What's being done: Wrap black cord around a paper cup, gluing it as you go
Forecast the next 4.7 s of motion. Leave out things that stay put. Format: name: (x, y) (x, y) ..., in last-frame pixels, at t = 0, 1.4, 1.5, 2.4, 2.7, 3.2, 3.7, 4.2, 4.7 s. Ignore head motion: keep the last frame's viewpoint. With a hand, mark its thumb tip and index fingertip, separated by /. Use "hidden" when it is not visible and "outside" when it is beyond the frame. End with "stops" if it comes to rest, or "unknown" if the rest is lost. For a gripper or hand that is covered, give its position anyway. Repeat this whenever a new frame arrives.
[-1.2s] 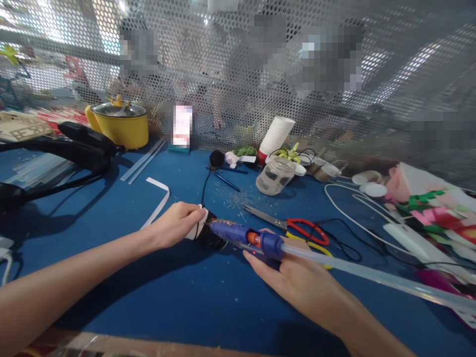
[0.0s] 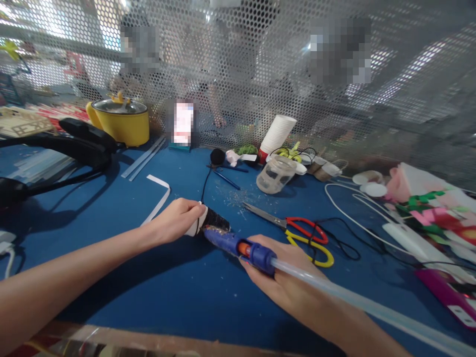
paper cup wrapped in black cord: (207, 223) (210, 229) (211, 229) (211, 234) (213, 235) (218, 237) (219, 239) (203, 216) (213, 213)
blue hot glue gun: (242, 249) (290, 158) (295, 160) stops
left hand: (206, 206)/(197, 223) (206, 211)/(189, 226) (207, 213)/(190, 228) (210, 211)/(198, 230) (212, 213)/(200, 234) (212, 217)/(196, 236) (212, 219)/(196, 236) (198, 193)/(199, 207) (210, 231)/(213, 223)
right hand: (248, 259)/(246, 262) (294, 157)/(297, 167) (278, 161)/(279, 171) (221, 185)/(215, 192) (220, 184)/(216, 194) (215, 191)/(212, 201) (211, 198)/(210, 210) (215, 203)/(211, 207) (216, 223)/(215, 201)

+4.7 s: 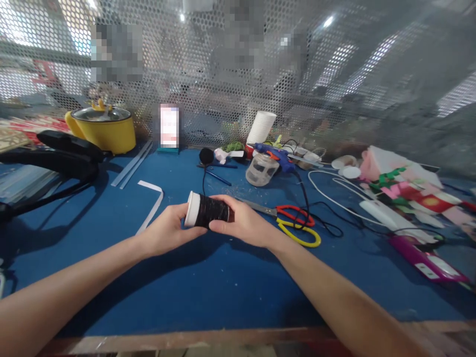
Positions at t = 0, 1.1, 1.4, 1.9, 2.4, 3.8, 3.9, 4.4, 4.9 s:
paper cup wrapped in black cord: (207, 212) (219, 241) (209, 236) (207, 230) (208, 230) (203, 223) stops
blue hot glue gun: (275, 154) (275, 154) (275, 154) (275, 155) (280, 146) (240, 239) stops
left hand: (206, 229)/(208, 221) (216, 239)/(205, 247) (204, 215)/(199, 236) (198, 215)/(190, 234) (200, 216)/(192, 236) (199, 204)/(192, 225) stops
right hand: (211, 221)/(208, 200) (213, 207)/(197, 215) (238, 185)/(237, 192) (275, 150)/(273, 159) (275, 156)/(274, 158) (238, 248)/(251, 255) (238, 248)/(251, 256) (238, 248)/(246, 254) (238, 252)/(249, 258)

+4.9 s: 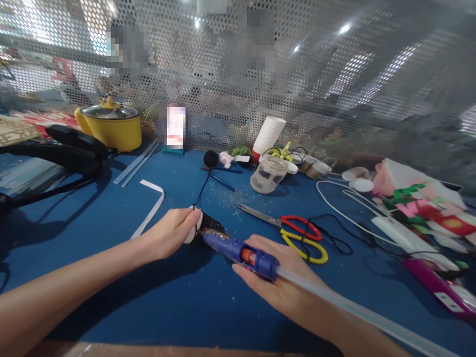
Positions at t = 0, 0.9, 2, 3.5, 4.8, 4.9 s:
blue hot glue gun: (242, 254) (244, 250) (251, 239) (249, 240) (247, 249) (243, 252)
right hand: (238, 263)/(249, 271) (240, 260)/(254, 270) (243, 251)/(258, 266) (241, 251)/(253, 260) (240, 260)/(255, 270) (240, 262)/(254, 272)

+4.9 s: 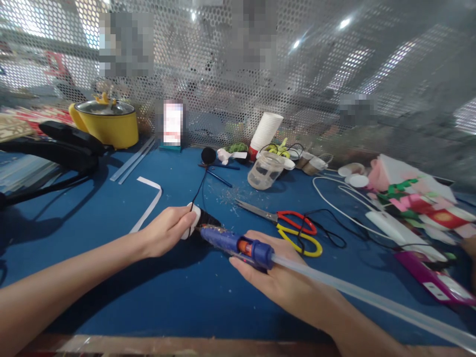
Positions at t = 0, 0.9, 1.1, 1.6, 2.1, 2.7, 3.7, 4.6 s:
blue hot glue gun: (238, 246) (237, 250) (234, 252) (236, 252) (246, 232) (247, 227) stops
right hand: (235, 256)/(249, 265) (233, 259)/(250, 270) (234, 261)/(249, 272) (233, 260)/(245, 270) (238, 246)/(250, 264) (240, 241)/(265, 272) (239, 240)/(268, 275) (241, 242)/(270, 278)

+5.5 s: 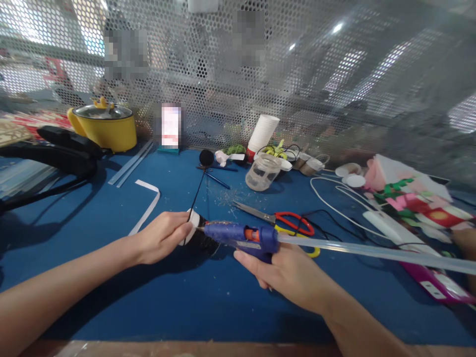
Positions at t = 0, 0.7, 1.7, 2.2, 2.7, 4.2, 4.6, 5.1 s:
blue hot glue gun: (244, 236) (243, 227) (237, 245) (239, 235) (241, 220) (280, 159) stops
left hand: (193, 221)/(186, 239) (194, 222)/(187, 241) (196, 211)/(186, 232) (195, 209)/(189, 231) (194, 219)/(183, 237) (195, 223)/(185, 242) (198, 221)/(188, 238) (197, 216)/(193, 234)
right hand: (236, 250)/(268, 286) (237, 243)/(261, 272) (231, 255)/(237, 258) (233, 252)/(246, 272) (234, 235)/(239, 247) (203, 197)/(218, 216) (206, 189)/(204, 199) (213, 185)/(212, 201)

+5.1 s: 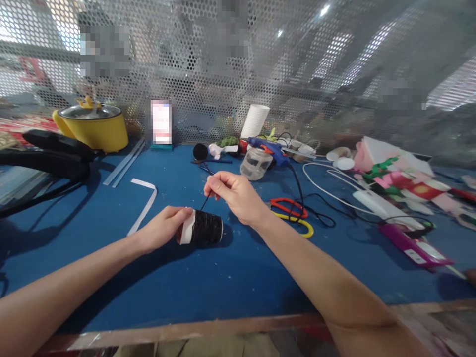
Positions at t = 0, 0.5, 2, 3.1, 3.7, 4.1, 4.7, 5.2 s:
paper cup wrapped in black cord: (202, 227) (206, 231) (211, 234) (208, 238) (214, 243) (210, 234) (214, 243) (206, 221)
left hand: (193, 209)/(192, 226) (199, 213)/(193, 233) (199, 241)/(194, 258) (202, 257)/(203, 253) (208, 253)/(196, 266) (201, 234)/(185, 251) (202, 237)/(199, 253) (195, 219)/(205, 226)
right hand: (207, 177)/(207, 193) (207, 177)/(207, 192) (193, 205)/(197, 216) (207, 210)/(195, 215) (192, 143)/(189, 144) unknown

